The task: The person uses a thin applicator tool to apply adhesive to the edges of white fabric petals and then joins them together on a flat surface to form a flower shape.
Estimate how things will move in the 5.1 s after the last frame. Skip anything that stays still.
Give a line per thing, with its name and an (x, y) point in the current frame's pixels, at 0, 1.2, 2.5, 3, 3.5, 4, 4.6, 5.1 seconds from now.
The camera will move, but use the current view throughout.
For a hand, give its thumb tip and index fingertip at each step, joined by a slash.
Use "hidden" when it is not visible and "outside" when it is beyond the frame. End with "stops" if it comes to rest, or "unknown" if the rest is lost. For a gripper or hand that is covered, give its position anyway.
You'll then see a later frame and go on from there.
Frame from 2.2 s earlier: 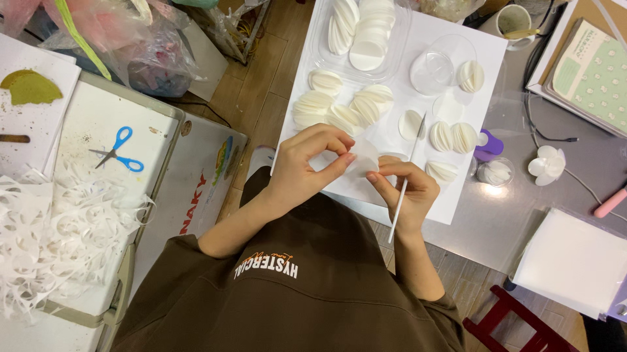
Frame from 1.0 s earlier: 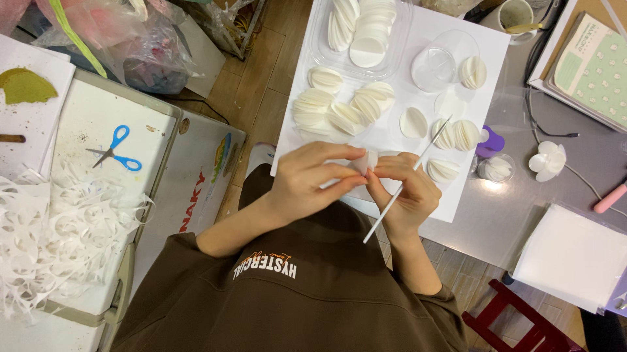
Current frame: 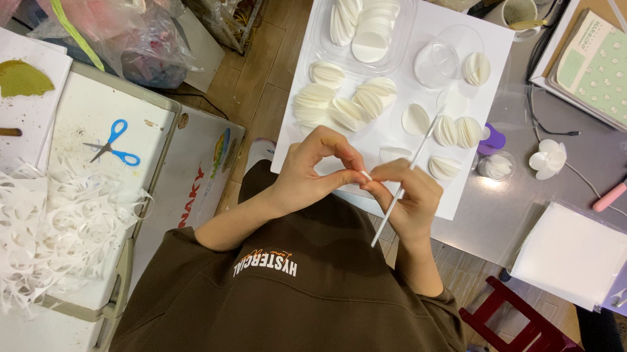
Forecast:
thin white applicator brush: (406, 180) (457, 168) (452, 188) (443, 165) (460, 174) (454, 170) (439, 163) (438, 175)
stack of folded white petals: (364, 177) (385, 157) stops
second stack of folded white petals: hidden hidden (405, 170) (392, 158) (407, 167) (405, 161) (394, 152) (404, 175)
left hand: (360, 176)/(346, 154) (311, 135)/(311, 134) (369, 45)/(360, 38) (392, 138)/(410, 130) (379, 43)/(371, 22) (371, 35)/(375, 19) (388, 141)/(400, 127) (394, 159)/(412, 154)
right hand: (359, 186)/(376, 175) (412, 163)/(420, 157) (416, 176)/(423, 172) (408, 156)/(418, 151) (420, 168)/(435, 168) (417, 162)/(429, 159) (401, 162)/(411, 155) (428, 174)/(417, 167)

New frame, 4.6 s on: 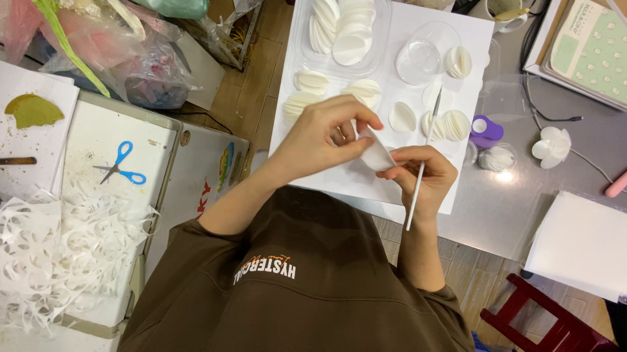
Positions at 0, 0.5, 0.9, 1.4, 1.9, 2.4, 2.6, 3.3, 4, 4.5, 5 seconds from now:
thin white applicator brush: (424, 158) (423, 171) (426, 179) (432, 183) (449, 218) (464, 168) (505, 60) (469, 202) (462, 210) (392, 149) (432, 170)
stack of folded white petals: (367, 158) (367, 158) (367, 158) (367, 158) (367, 158) hidden hidden hidden hidden (373, 157) (379, 178)
second stack of folded white petals: (377, 153) (388, 174) (396, 170) (385, 184) (382, 192) (375, 184) (354, 167) (351, 172) (355, 172) (320, 146) (350, 186)
left hand: (368, 142)/(377, 127) (374, 159)/(390, 153) (374, 192)/(382, 188) (371, 201)/(379, 171) (362, 206)/(377, 179) (355, 195)/(372, 172) (336, 176)/(355, 158) (327, 174)/(355, 161) (330, 176)/(356, 161) (302, 158)/(322, 134) (331, 193)/(349, 172)
right hand: (386, 162)/(396, 153) (412, 171)/(402, 165) (417, 179)/(412, 158) (399, 187)/(406, 167) (371, 201)/(399, 206) (431, 217)/(421, 184) (512, 52)/(492, 64) (471, 216)/(439, 190) (414, 203)/(418, 181) (377, 161)/(383, 154) (387, 179)/(395, 176)

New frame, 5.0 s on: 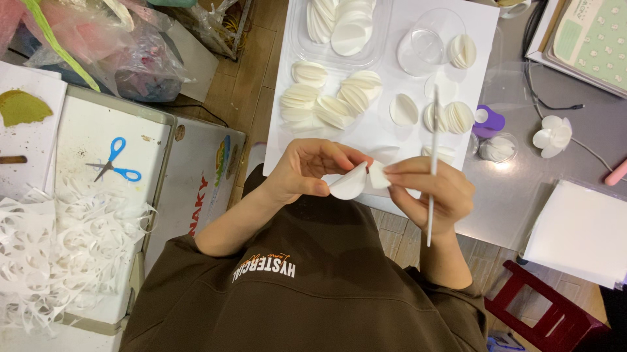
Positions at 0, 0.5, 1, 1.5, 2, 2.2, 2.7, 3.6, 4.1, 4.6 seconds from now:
thin white applicator brush: (433, 166) (421, 190) (410, 186) (416, 187) (402, 170) (405, 174) (483, 21) (436, 188) (433, 222) (406, 183)
stack of folded white petals: (379, 175) (366, 182) (363, 173) (361, 177) (353, 170) (362, 169) (346, 167) (343, 165) (345, 162) (369, 199)
second stack of folded white petals: (349, 183) (358, 181) (359, 172) (361, 177) (353, 170) (362, 169) (346, 167) (343, 165) (344, 163) (368, 199)
left hand: (329, 190)/(348, 169) (339, 197)/(353, 166) (343, 195)/(357, 166) (346, 174)/(362, 165) (346, 173)/(339, 164) (349, 174)/(347, 168) (334, 166)/(338, 151) (333, 162)/(342, 148) (333, 159)/(340, 144) (354, 192)/(352, 182)
right hand: (387, 176)/(395, 172) (369, 193)/(371, 192) (368, 185)/(369, 186) (364, 179)/(370, 181) (362, 176)/(373, 162) (372, 173)/(375, 155) (442, 27)/(449, 28) (431, 187)/(418, 173) (428, 223)/(401, 207) (376, 200)/(379, 191)

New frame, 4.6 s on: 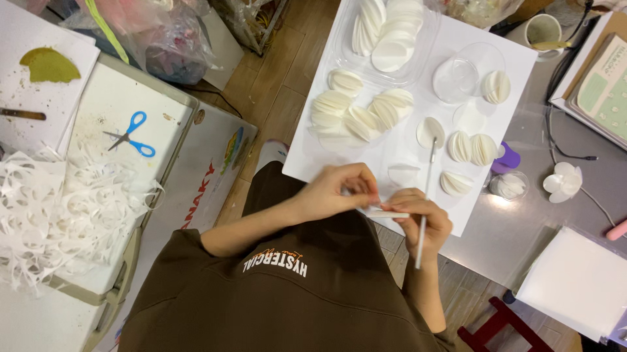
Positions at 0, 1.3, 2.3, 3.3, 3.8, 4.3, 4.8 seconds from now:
thin white applicator brush: (426, 202) (406, 190) (436, 182) (440, 185) (453, 200) (449, 193) (440, 181)
stack of folded white petals: (386, 212) (366, 191) (389, 174) (390, 177) (389, 194) (392, 204) (392, 183)
second stack of folded white petals: (386, 212) (366, 191) (389, 174) (390, 177) (389, 194) (392, 204) (392, 183)
left hand: (373, 202)/(372, 193) (370, 160)/(372, 158) (372, 178)/(367, 178) (372, 184)/(365, 184) (383, 189)/(384, 176) (384, 209)/(398, 195) (384, 185)/(395, 168)
right hand: (394, 214)/(397, 205) (368, 194)/(376, 187) (394, 177)/(403, 175) (393, 178)/(403, 177) (390, 191)/(406, 191) (381, 215)/(406, 201) (391, 183)/(400, 174)

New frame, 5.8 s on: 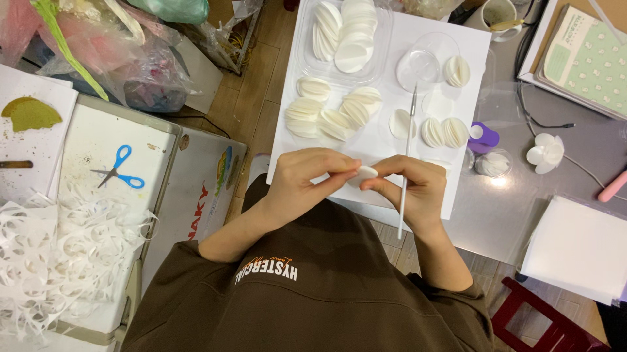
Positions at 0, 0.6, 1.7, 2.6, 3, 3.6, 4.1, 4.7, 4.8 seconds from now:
thin white applicator brush: (408, 161) (410, 167) (396, 179) (403, 178) (407, 179) (409, 181) (477, 165) (459, 209) (470, 212)
stack of folded white petals: (363, 175) (366, 193) (365, 159) (377, 188) (380, 189) (381, 180) (438, 159) (397, 206) (397, 206)
second stack of folded white petals: (363, 175) (366, 193) (365, 159) (377, 188) (380, 189) (381, 180) (438, 159) (397, 206) (397, 206)
left hand: (353, 173)/(355, 161) (358, 195)/(363, 183) (354, 166)/(352, 158) (358, 218)/(377, 172) (360, 215)/(378, 176) (367, 217)/(381, 167) (388, 344)/outside (342, 231)/(361, 238) (338, 196)/(343, 190)
right hand: (362, 184)/(372, 173) (369, 208)/(376, 184) (365, 199)/(366, 166) (383, 205)/(374, 165) (385, 205)/(378, 166) (387, 193)/(384, 158) (454, 174)/(455, 139) (420, 189)/(420, 187) (426, 186)/(428, 187)

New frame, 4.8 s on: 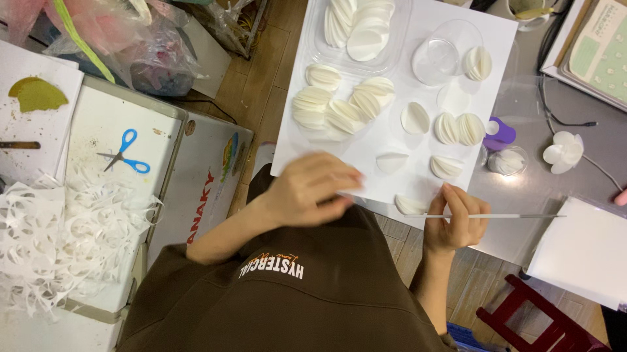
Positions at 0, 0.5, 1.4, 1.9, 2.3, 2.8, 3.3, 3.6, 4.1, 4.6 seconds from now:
thin white applicator brush: (485, 216) (488, 224) (407, 201) (426, 186) (432, 180) (452, 182) (481, 152) (453, 188) (481, 179) (447, 167)
thin bunch of round white petals: hidden hidden hidden (391, 173) (397, 166) (397, 171) (409, 148) (414, 160) (430, 171) (408, 148)
left hand: (351, 192)/(356, 187) (328, 152)/(320, 148) (329, 167)/(322, 162) (324, 120)/(317, 114) (345, 122)/(338, 112) (373, 39)/(359, 33) (395, 124)/(407, 120) (405, 122)/(421, 103) (370, 37)/(357, 29) (387, 125)/(398, 119)
right hand: (440, 187)/(442, 188) (412, 201)/(434, 201) (380, 186)/(381, 174) (400, 177)/(402, 161) (401, 171)/(408, 164) (409, 177)/(416, 172) (425, 150)/(435, 140) (428, 160)/(437, 155) (442, 174)/(451, 170) (416, 153)/(423, 145)

